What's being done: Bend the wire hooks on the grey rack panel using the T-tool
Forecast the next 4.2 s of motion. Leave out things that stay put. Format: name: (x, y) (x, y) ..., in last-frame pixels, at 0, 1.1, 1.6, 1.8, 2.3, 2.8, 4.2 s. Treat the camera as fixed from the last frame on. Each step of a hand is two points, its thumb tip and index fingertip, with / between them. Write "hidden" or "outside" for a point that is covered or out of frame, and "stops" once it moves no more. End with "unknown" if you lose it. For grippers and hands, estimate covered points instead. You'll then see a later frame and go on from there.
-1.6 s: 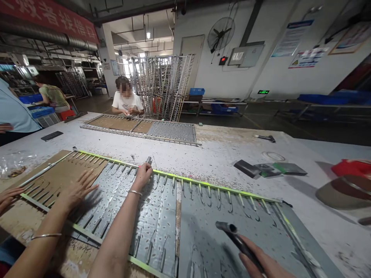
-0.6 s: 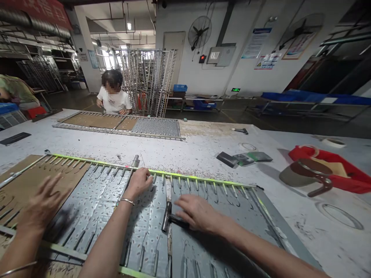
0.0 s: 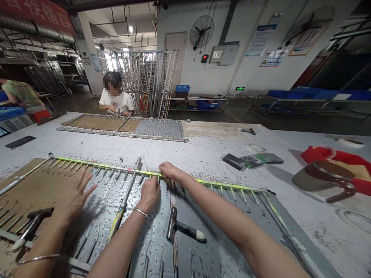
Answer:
black metal T-tool with white handle tip: (183, 228) (183, 228) (183, 228) (183, 228) (183, 228) (183, 228) (163, 171)
left hand: (141, 188)/(143, 189) (176, 193)/(178, 191) (194, 210)/(190, 192) (195, 209)/(190, 192) (194, 206)/(190, 193) (163, 183)/(167, 183) (152, 179)/(152, 178)
right hand: (156, 167)/(159, 173) (182, 164)/(185, 169) (181, 164)/(183, 170) (182, 163)/(183, 169) (180, 165)/(182, 171) (187, 190)/(189, 195) (166, 174)/(165, 171)

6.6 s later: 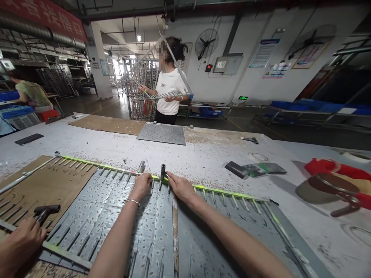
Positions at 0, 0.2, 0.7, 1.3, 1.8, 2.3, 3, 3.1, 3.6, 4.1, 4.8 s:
black metal T-tool with white handle tip: hidden (170, 168) (164, 172) (164, 173) (168, 169) (167, 168) (165, 168) (161, 176) (167, 165) stops

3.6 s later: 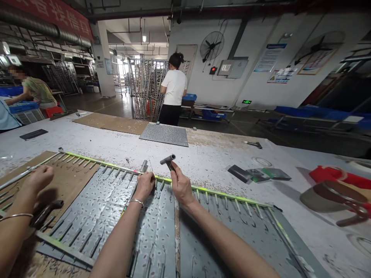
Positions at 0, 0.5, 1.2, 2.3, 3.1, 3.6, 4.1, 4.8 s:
black metal T-tool with white handle tip: (170, 166) (171, 168) (171, 167) (164, 172) (181, 179) (180, 180) (178, 179) (173, 177)
left hand: (152, 180)/(155, 181) (152, 180)/(155, 181) (152, 180)/(154, 181) (152, 180)/(154, 180) (148, 181)/(156, 183) (157, 185)/(161, 186) (159, 180)/(162, 180) (158, 182)/(160, 182)
right hand: (171, 173)/(167, 165) (173, 175)/(169, 167) (171, 174)/(168, 166) (167, 172)/(164, 165) (184, 183)/(181, 177) (183, 183)/(180, 178) (182, 182)/(178, 177) (177, 178)/(173, 172)

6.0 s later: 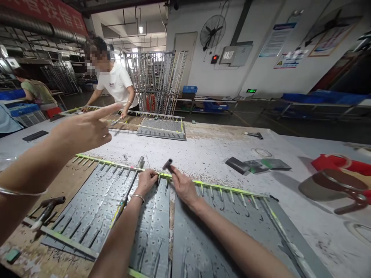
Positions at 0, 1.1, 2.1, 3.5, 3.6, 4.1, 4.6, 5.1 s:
black metal T-tool with white handle tip: (170, 170) (171, 163) (173, 161) (169, 164) (165, 172) (166, 163) (164, 170) (171, 165)

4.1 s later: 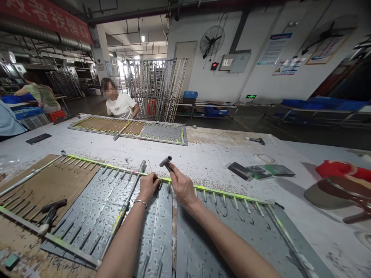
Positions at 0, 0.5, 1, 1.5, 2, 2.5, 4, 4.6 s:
black metal T-tool with white handle tip: (169, 168) (166, 174) (173, 170) (171, 173) (186, 173) (189, 182) (188, 169) (184, 171)
left hand: (159, 180)/(157, 181) (159, 181)/(158, 182) (158, 182)/(158, 183) (158, 182)/(158, 183) (157, 178)/(158, 183) (160, 184)/(165, 185) stops
right hand: (170, 175)/(167, 167) (170, 177)/(166, 170) (176, 176)/(173, 169) (174, 178)/(170, 170) (190, 179)/(187, 173) (191, 188)/(189, 180) (191, 177)/(188, 169) (187, 178)/(183, 170)

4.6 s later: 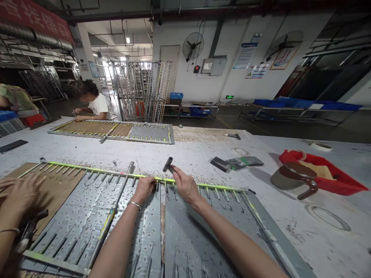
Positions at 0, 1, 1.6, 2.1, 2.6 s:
black metal T-tool with white handle tip: (171, 169) (177, 166) (167, 176) (173, 167) (169, 179)

